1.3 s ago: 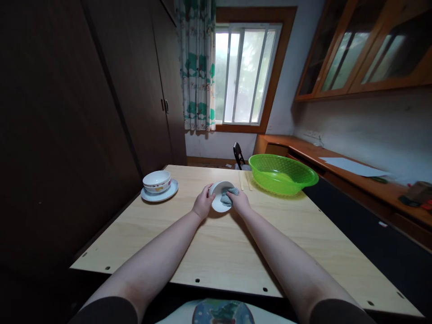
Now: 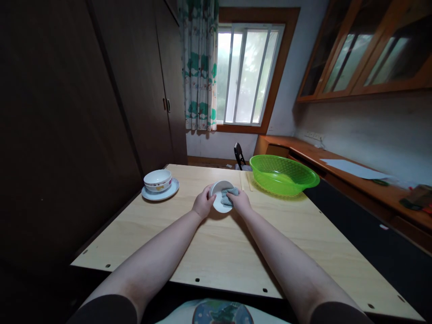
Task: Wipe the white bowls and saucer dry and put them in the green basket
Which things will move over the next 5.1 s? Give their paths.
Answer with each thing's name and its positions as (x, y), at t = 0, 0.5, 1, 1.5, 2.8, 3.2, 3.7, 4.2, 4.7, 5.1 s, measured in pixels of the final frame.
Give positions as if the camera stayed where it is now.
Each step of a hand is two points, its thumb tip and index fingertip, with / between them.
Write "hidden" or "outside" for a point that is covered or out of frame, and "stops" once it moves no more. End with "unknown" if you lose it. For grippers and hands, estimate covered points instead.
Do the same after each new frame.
gray-blue wiping cloth: (229, 196) (229, 197) (230, 197) (237, 188) (221, 199) (218, 200) (218, 203) (221, 200) (218, 204) (220, 205)
left hand: (216, 195)/(215, 184) (217, 196)/(218, 187) (215, 194)/(216, 187) (213, 191)/(214, 190) (214, 192)/(215, 187) (215, 193)/(216, 186) (214, 193)/(216, 187) (216, 193)/(218, 187) (211, 189)/(214, 186) (211, 187)/(216, 192)
right hand: (227, 193)/(228, 191) (227, 194)/(228, 191) (229, 193)/(230, 192) (234, 190)/(238, 184) (221, 203)/(221, 202) (215, 205)/(210, 198) (219, 206)/(211, 204) (222, 200)/(219, 192) (221, 206)/(212, 204) (213, 206)/(219, 207)

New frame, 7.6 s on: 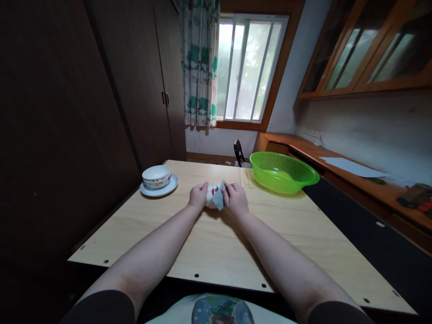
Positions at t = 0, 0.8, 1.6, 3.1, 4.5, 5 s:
right hand: (223, 189)/(223, 183) (225, 187)/(226, 187) (220, 199)/(217, 194) (224, 187)/(227, 194) (222, 194)/(219, 184) (230, 187)/(225, 181)

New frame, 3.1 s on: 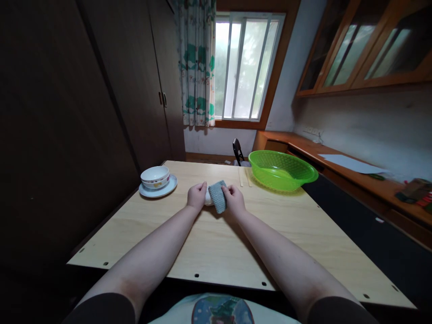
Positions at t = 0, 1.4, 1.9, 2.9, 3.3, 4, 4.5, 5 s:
gray-blue wiping cloth: (218, 196) (221, 201) (226, 196) (226, 197) (224, 198) (221, 200) (228, 197) (229, 203)
right hand: (223, 186)/(226, 193) (221, 193)/(217, 183) (229, 186)/(224, 180) (228, 186)/(223, 185) (228, 188)/(221, 186) (222, 191)/(217, 188) (230, 185)/(225, 187) (230, 187)/(230, 195)

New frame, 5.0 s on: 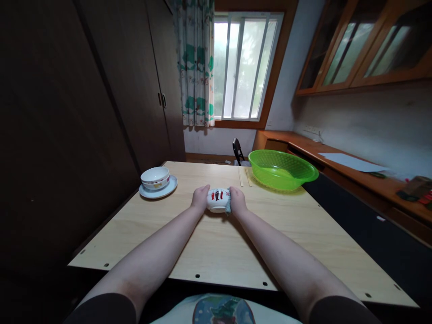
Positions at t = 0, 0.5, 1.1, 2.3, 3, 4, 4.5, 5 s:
gray-blue wiping cloth: (229, 203) (225, 205) (221, 203) (220, 195) (228, 194) (226, 194) (224, 197) (220, 196)
left hand: (210, 184)/(207, 193) (217, 189)/(215, 199) (216, 187)/(212, 198) (212, 185)/(211, 193) (211, 185)/(209, 192) (210, 185)/(207, 194) stops
right hand: (230, 187)/(230, 195) (225, 190)/(226, 200) (222, 190)/(220, 195) (220, 192)/(217, 182) (230, 183)/(225, 182) (228, 186)/(225, 179) (225, 189)/(221, 180) (220, 193)/(215, 185)

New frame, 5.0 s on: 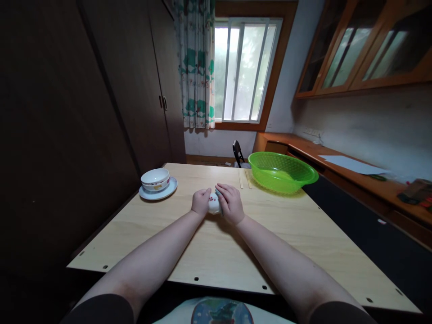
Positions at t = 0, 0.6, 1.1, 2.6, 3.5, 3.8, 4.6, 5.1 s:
right hand: (220, 195)/(215, 187) (228, 188)/(223, 182) (229, 187)/(224, 181) (226, 193)/(221, 196) (224, 196)/(218, 187) (227, 190)/(223, 180) (224, 193)/(221, 183) (228, 189)/(225, 182)

